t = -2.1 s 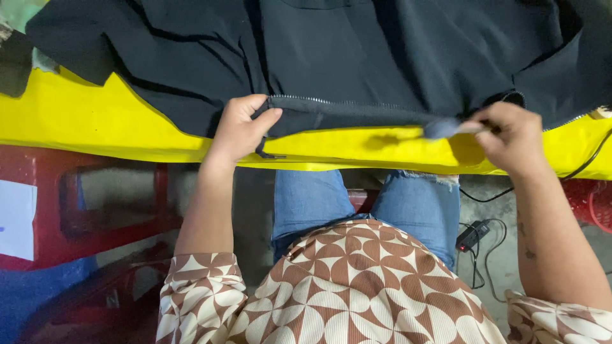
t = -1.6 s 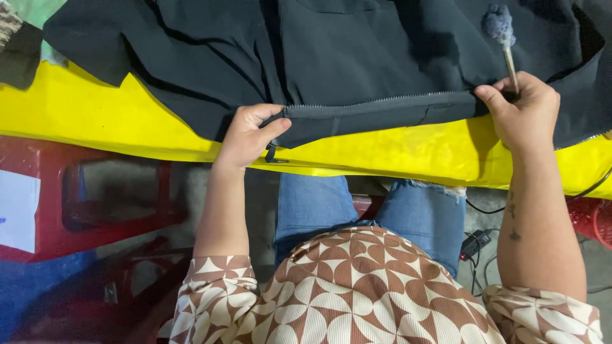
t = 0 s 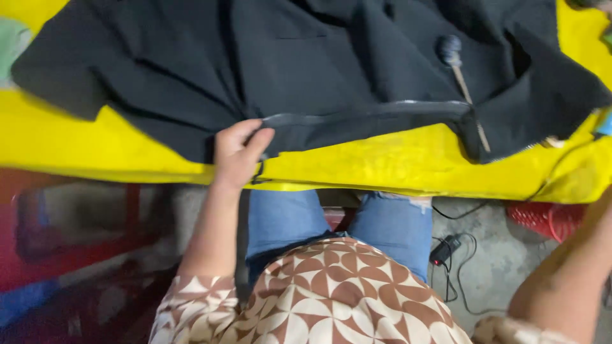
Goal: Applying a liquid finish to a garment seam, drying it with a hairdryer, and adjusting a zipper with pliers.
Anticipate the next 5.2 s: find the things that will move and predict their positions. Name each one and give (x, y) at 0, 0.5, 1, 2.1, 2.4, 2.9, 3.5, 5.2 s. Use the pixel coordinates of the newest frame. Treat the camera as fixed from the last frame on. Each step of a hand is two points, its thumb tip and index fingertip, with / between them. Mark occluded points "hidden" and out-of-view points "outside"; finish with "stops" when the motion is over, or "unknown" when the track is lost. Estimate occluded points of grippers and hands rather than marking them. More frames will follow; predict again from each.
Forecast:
dark zippered jacket: (301, 72) (308, 69) (308, 68) (307, 69) (307, 70) (306, 69) (308, 67) (329, 65)
stick dauber with blue cloth tip: (461, 84) (461, 84) (461, 84) (461, 84) (461, 84) (461, 84) (461, 84) (483, 95)
red-handled snips: hidden (317, 135) (300, 136) (298, 136) (296, 138) (294, 138) (304, 139) (502, 136)
left hand: (270, 130)/(265, 126) (275, 125)/(286, 127) (276, 123)/(280, 120) (272, 121)/(277, 121) (271, 120)/(277, 122) (270, 118)/(275, 123) (272, 120)/(276, 122) (284, 131)/(281, 126)
right hand: (606, 129)/outside (304, 139)/(305, 117) (284, 144)/(287, 120) (282, 143)/(284, 120) (279, 146)/(282, 122) (277, 145)/(278, 121) (280, 144)/(288, 119) (483, 138)/(492, 140)

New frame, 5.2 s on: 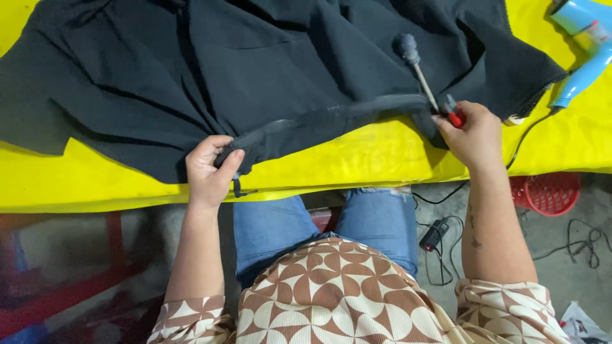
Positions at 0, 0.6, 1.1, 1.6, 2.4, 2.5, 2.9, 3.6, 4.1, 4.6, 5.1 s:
dark zippered jacket: (273, 76) (254, 78) (251, 85) (251, 86) (250, 87) (248, 86) stops
red-handled snips: (453, 115) (384, 132) (320, 149) (277, 132) (280, 143) (285, 139) (266, 154) (261, 160) stops
left hand: (241, 150)/(237, 145) (233, 144)/(229, 142) (241, 149)/(239, 149) (245, 149)/(246, 146) (246, 153)/(242, 156) (242, 151)/(239, 155) (240, 148)/(243, 156) (239, 151)/(242, 156) (234, 150)/(237, 154) (239, 151)/(242, 156) (242, 152)/(246, 156)

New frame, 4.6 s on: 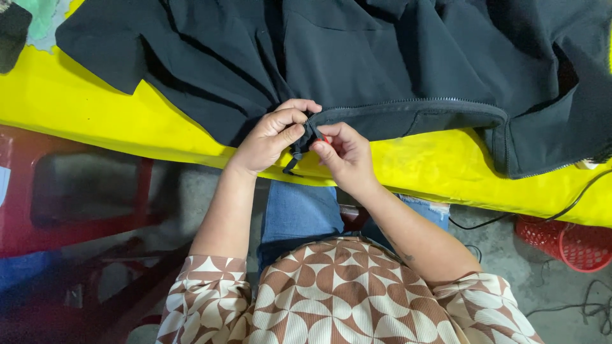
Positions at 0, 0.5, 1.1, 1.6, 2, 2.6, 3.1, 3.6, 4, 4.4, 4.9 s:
dark zippered jacket: (335, 59) (335, 58) (335, 56) (337, 72) (336, 76) (337, 74) (337, 74) (336, 70) stops
red-handled snips: (323, 138) (324, 139) (355, 128) (347, 157) (354, 196) (360, 184) (365, 176) (378, 164) (353, 169) stops
left hand: (306, 127)/(307, 133) (309, 129)/(310, 133) (312, 132)/(309, 130) (306, 155)/(308, 155) (314, 174)/(323, 177) (323, 155)/(323, 163) (326, 160)/(332, 154) (323, 157)/(319, 145) stops
right hand: (313, 143)/(314, 132) (312, 147)/(313, 134) (326, 131)/(336, 102) (325, 151)/(322, 139) (340, 172)/(336, 173) (347, 164)/(341, 162) (334, 167)/(341, 158) (364, 153)/(360, 146) (342, 174)/(347, 154) (345, 177)/(346, 161) (343, 172)/(346, 158)

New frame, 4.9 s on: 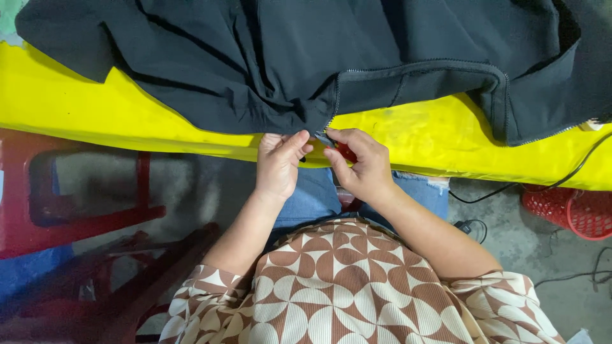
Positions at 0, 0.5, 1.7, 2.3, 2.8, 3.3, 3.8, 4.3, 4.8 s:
red-handled snips: (338, 147) (343, 146) (338, 149) (343, 147) (363, 143) (334, 137) (353, 113) (356, 104) (348, 97)
left hand: (306, 134)/(301, 121) (311, 134)/(302, 117) (310, 134)/(305, 122) (310, 137)/(304, 122) (306, 140)/(300, 129) (304, 137)/(305, 122) (308, 112)/(310, 115) (310, 117)/(312, 116) (312, 127)/(309, 125)
right hand: (326, 148)/(327, 134) (331, 147)/(332, 134) (324, 152)/(327, 136) (329, 150)/(330, 135) (328, 141)/(336, 113) (317, 135)/(312, 113) (327, 111)/(327, 117) (327, 108)/(331, 115) (320, 106)/(324, 110)

